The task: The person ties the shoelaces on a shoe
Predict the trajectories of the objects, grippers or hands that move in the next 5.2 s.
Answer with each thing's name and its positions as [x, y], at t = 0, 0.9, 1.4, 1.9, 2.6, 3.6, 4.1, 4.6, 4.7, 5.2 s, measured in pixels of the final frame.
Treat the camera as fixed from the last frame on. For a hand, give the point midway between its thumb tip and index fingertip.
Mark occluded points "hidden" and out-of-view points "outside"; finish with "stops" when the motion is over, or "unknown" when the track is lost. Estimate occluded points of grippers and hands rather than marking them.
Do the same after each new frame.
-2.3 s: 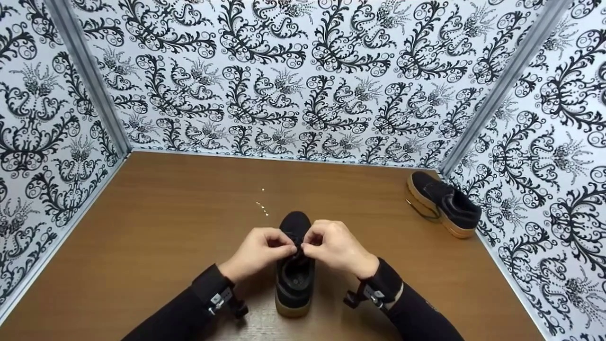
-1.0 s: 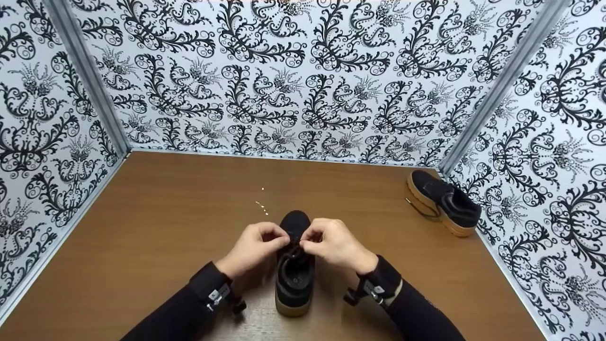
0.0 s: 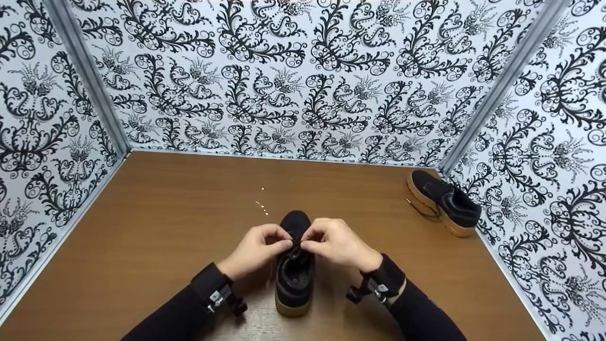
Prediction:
right hand: [303, 246] [306, 258] [305, 261] [301, 256] [302, 256] [315, 247] stops

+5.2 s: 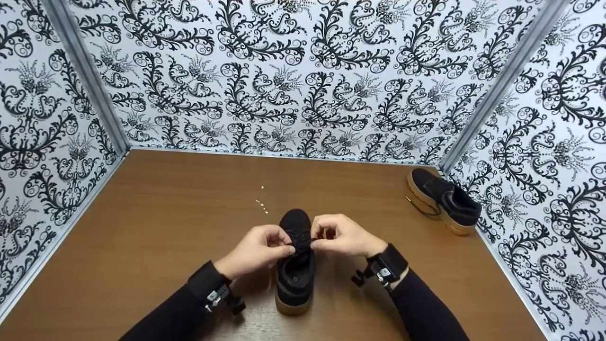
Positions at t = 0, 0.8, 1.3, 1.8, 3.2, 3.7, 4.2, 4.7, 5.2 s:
right hand: [315, 247] [316, 247] [321, 245] [318, 251] [320, 247] [317, 242] [319, 235] [322, 261] [321, 253]

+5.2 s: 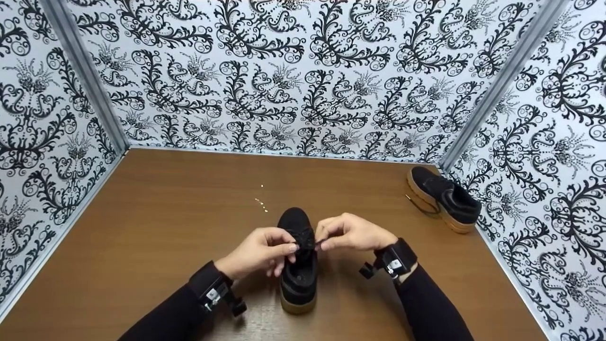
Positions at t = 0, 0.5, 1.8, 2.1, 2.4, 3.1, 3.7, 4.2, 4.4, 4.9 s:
left hand: [298, 252] [291, 248] [291, 245] [290, 249] [291, 242] [291, 244] [291, 245] stops
right hand: [321, 252] [325, 244] [328, 246] [332, 246] [330, 248] [332, 247] [330, 244] [338, 247] [340, 246] [334, 248]

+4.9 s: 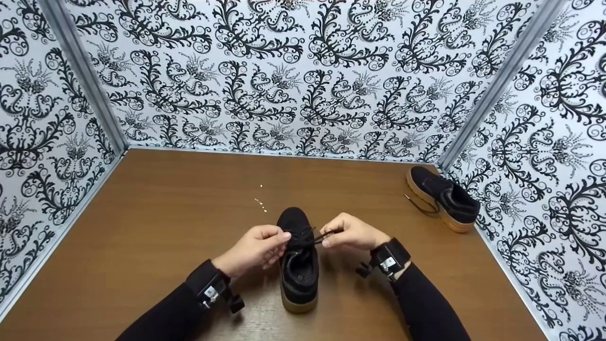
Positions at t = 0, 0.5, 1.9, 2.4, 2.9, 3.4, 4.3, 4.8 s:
right hand: [333, 248] [342, 247] [326, 240] [326, 246] [326, 246] [327, 243] [328, 248] [323, 261]

